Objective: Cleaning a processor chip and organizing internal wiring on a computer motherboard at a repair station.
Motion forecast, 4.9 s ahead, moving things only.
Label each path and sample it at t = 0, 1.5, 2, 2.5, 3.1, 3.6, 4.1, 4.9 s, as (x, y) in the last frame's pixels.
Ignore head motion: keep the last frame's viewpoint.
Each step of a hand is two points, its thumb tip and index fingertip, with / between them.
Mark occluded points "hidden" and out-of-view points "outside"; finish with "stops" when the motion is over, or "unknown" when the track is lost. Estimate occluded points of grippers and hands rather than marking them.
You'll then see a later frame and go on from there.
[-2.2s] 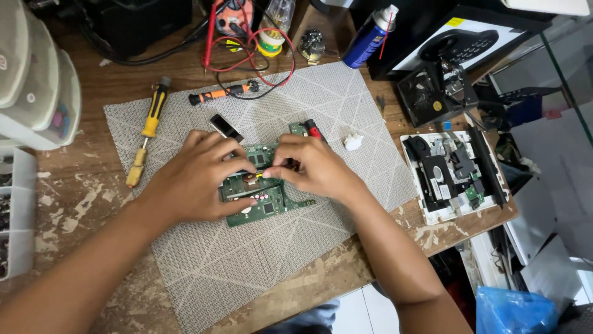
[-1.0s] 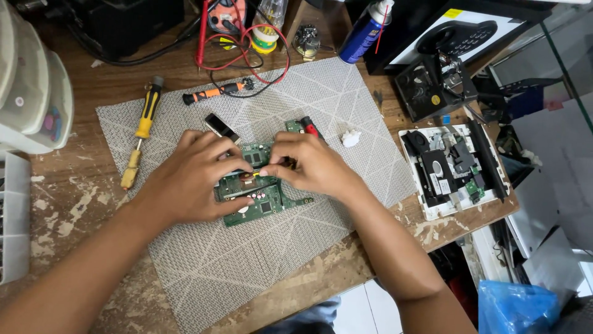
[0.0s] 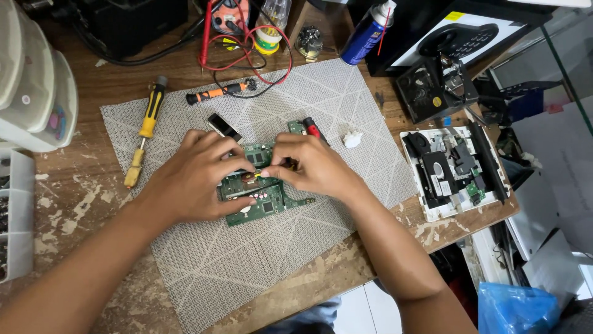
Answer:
small yellow and black cleaning brush: (275, 169) (275, 170) (275, 169) (274, 170) (290, 162) (281, 171) (275, 173) (280, 172)
right hand: (266, 173)/(275, 173) (265, 173)/(274, 173) (266, 172)/(276, 172) (264, 174)/(274, 174) (279, 165)/(288, 165) (269, 178)/(284, 174) (262, 179)/(279, 176) (268, 178)/(285, 175)

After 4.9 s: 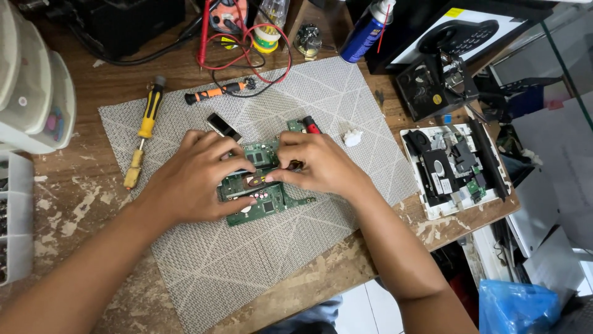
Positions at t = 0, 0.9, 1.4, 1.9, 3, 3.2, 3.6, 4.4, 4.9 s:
left hand: (254, 204)/(250, 172) (254, 204)/(251, 170) (253, 204)/(250, 173) (252, 205)/(251, 170) (252, 206)/(257, 157) (253, 206)/(256, 158) (254, 205)/(257, 161) (254, 204)/(257, 163) (253, 204)/(254, 169)

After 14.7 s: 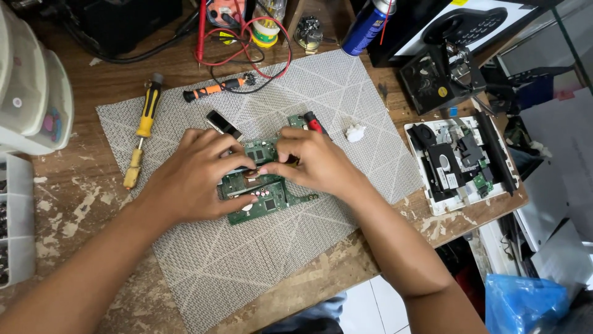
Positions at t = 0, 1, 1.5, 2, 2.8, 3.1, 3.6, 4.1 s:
small yellow and black cleaning brush: (276, 165) (276, 167) (280, 163) (275, 168) (277, 165) (279, 164) (294, 163) (277, 174)
right hand: (264, 170)/(284, 168) (264, 171)/(282, 169) (268, 169)/(288, 168) (262, 172)/(280, 171) (265, 171)/(285, 170) (267, 171)/(287, 168) (278, 168)/(296, 161) (264, 182)/(277, 173)

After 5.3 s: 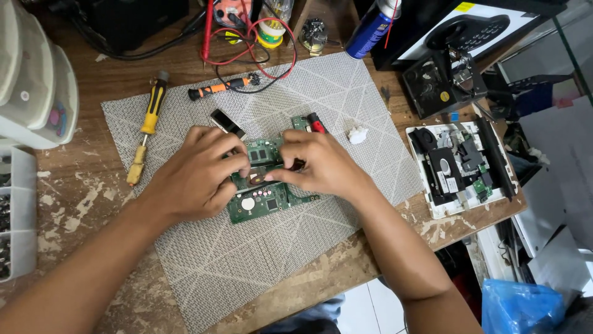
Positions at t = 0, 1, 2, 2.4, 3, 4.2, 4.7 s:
left hand: (224, 182)/(238, 181) (224, 180)/(242, 174) (228, 178)/(247, 172) (228, 178)/(245, 172) (234, 177)/(246, 173) (249, 180)/(246, 171) (249, 181)/(248, 168)

